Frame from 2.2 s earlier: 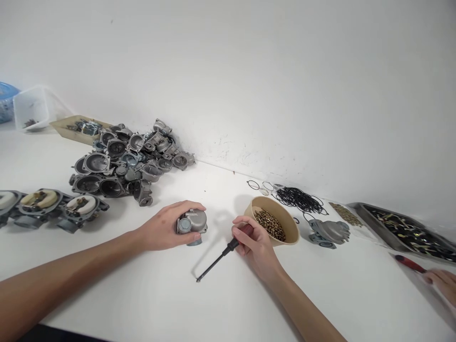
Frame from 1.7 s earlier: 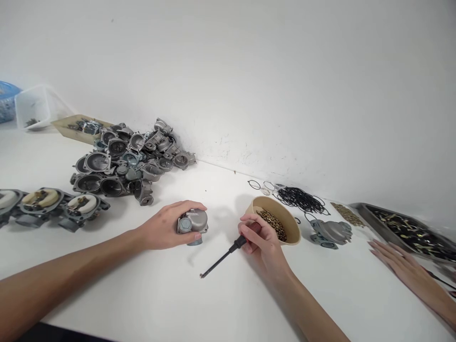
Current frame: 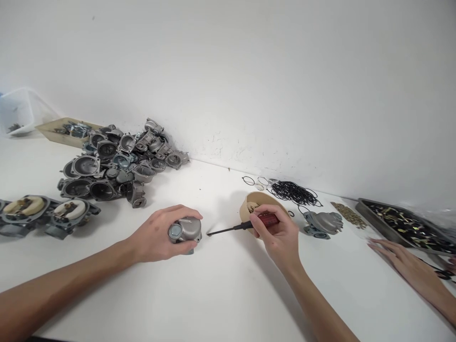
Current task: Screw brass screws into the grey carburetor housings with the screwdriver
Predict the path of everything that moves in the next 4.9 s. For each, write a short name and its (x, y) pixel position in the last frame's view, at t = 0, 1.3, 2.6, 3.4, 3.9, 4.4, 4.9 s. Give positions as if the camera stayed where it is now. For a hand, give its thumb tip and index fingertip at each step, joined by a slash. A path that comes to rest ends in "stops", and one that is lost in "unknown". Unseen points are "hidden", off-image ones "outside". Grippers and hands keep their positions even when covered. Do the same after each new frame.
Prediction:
red and black screwdriver: (248, 225) (261, 230) (258, 230) (257, 230) (257, 230) (258, 229) (254, 214)
left hand: (192, 241)/(200, 221) (194, 240)/(202, 222) (198, 239)/(201, 222) (199, 239)/(201, 222) (199, 240)/(202, 222) (198, 240)/(202, 221) (199, 259)/(205, 221)
right hand: (251, 213)/(256, 215) (272, 219)/(276, 217) (269, 220)/(272, 216) (269, 220)/(272, 217) (269, 220)/(270, 216) (268, 220)/(271, 217) (254, 189)/(258, 198)

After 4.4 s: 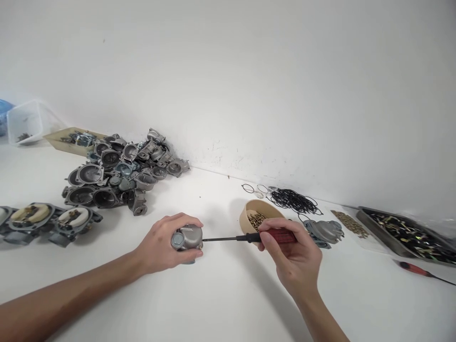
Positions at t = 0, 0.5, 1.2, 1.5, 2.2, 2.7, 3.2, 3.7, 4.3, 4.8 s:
red and black screwdriver: (254, 237) (246, 223) (225, 225) (225, 227) (221, 225) (222, 228) (223, 231) (220, 227) (217, 231) (215, 225)
left hand: (197, 249)/(201, 230) (197, 268)/(203, 230) (194, 266)/(203, 231) stops
right hand: (264, 229)/(267, 225) (246, 200)/(250, 208) (221, 207)/(223, 212) (220, 207)/(221, 211) (216, 223)/(202, 198) (224, 224)/(205, 193) (230, 221)/(205, 199) (226, 217)/(208, 189) (218, 228)/(209, 205) (214, 228)/(207, 199)

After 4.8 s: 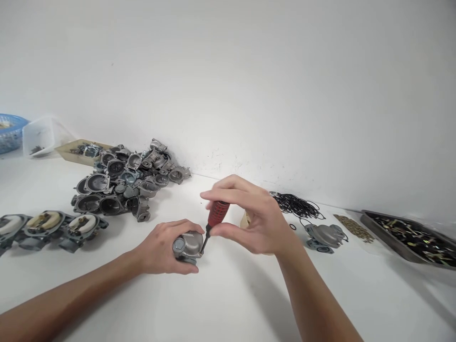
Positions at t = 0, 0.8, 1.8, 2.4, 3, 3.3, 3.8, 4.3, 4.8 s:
red and black screwdriver: (211, 226) (212, 225) (212, 227) (212, 226) (249, 192) (229, 224) (216, 232) (213, 235) (213, 235)
grey carburetor with cover: (188, 246) (189, 246) (188, 245) (188, 244) (187, 241) (187, 241) (186, 237) (186, 237) (193, 254)
left hand: (197, 268)/(200, 236) (196, 268)/(201, 235) (196, 266)/(201, 234) (195, 264)/(200, 234) (193, 260)/(200, 229) (185, 271)/(199, 220) (174, 252)/(197, 219) (173, 229)/(194, 215) (180, 231)/(198, 213)
right hand: (210, 229)/(203, 202) (214, 221)/(201, 199) (211, 221)/(199, 197) (212, 222)/(199, 201) (244, 192)/(251, 184) (230, 227)/(228, 227) (216, 243)/(210, 225) (195, 269)/(203, 223) (196, 273)/(195, 240)

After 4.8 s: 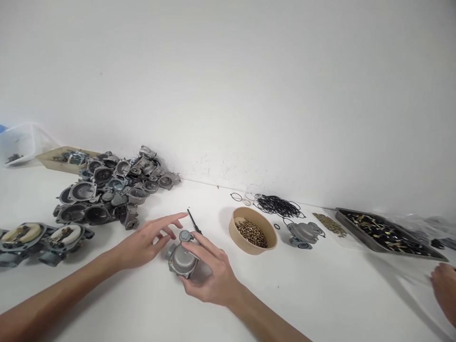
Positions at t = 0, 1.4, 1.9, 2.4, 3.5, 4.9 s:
red and black screwdriver: (197, 230) (197, 230) (197, 230) (197, 230) (216, 232) hidden
grey carburetor with cover: (183, 258) hidden hidden (338, 241) stops
grey carburetor body with white float: (65, 241) (65, 241) (65, 241) hidden (176, 244) (191, 224)
left hand: (169, 234)/(186, 216) (174, 251)/(185, 249) (175, 248)/(187, 248) unknown

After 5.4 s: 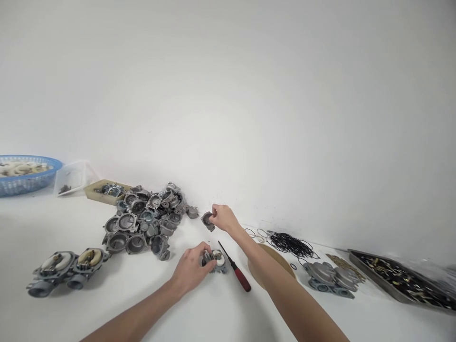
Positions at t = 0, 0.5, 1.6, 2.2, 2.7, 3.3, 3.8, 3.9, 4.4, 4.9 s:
red and black screwdriver: (234, 267) (234, 267) (234, 267) (234, 267) (233, 268) (286, 245) (281, 258) (281, 258) (288, 253) (279, 266)
grey carburetor body with white float: (215, 261) (215, 262) (214, 264) (212, 265) (212, 268) (213, 275) (214, 287) stops
grey carburetor bowl cover: (209, 220) (217, 237) (216, 250) (216, 256) (215, 260) (214, 270) (213, 281) (213, 284) stops
brass screw: hidden hidden hidden hidden hidden hidden hidden hidden (259, 258) (238, 272)
left hand: (213, 262)/(211, 256) (218, 274)/(207, 239) (215, 271)/(212, 241) (214, 270)/(213, 248) (214, 273)/(217, 252) (220, 289)/(217, 262) (217, 299)/(219, 274) (218, 299)/(219, 275) (222, 302)/(221, 275) (222, 302)/(220, 273)
right hand: (208, 216)/(210, 211) (219, 231)/(221, 231) (229, 255)/(223, 255) (242, 254)/(236, 256) (236, 285)/(227, 270) (291, 250)/(293, 242) (286, 251)/(286, 244) (286, 251)/(287, 245) (293, 248)/(299, 242) (289, 261)/(294, 253)

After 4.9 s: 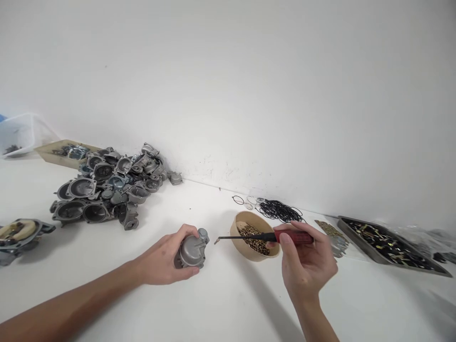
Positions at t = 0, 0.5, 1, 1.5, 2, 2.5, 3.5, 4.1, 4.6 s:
red and black screwdriver: (268, 237) (254, 246) (255, 244) (251, 247) (281, 226) (281, 225) (301, 224) (316, 245) (286, 256)
grey carburetor body with white float: (192, 254) (192, 254) (191, 254) (191, 254) (191, 253) (187, 240) (186, 243) stops
grey carburetor bowl cover: (192, 250) (192, 250) (191, 250) (191, 250) (191, 249) (188, 234) (187, 236) (189, 238) (190, 238)
brass screw: (217, 241) (205, 256) (206, 254) (203, 257) (202, 258) hidden hidden hidden hidden
brass screw: hidden hidden hidden hidden hidden hidden (254, 219) (242, 226) (214, 241)
left hand: (195, 269)/(196, 240) (194, 269)/(196, 241) (194, 270)/(196, 241) (194, 270)/(195, 242) (194, 270)/(198, 225) (193, 249)/(191, 213) (188, 255)/(196, 213) (192, 260)/(194, 225) (191, 258)/(194, 224)
right hand: (282, 232)/(291, 223) (267, 239)/(273, 228) (269, 237)/(275, 227) (266, 241)/(270, 229) (292, 222)/(298, 218) (286, 219)/(292, 214) (308, 219)/(320, 214) (322, 239)/(353, 232) (298, 252)/(311, 241)

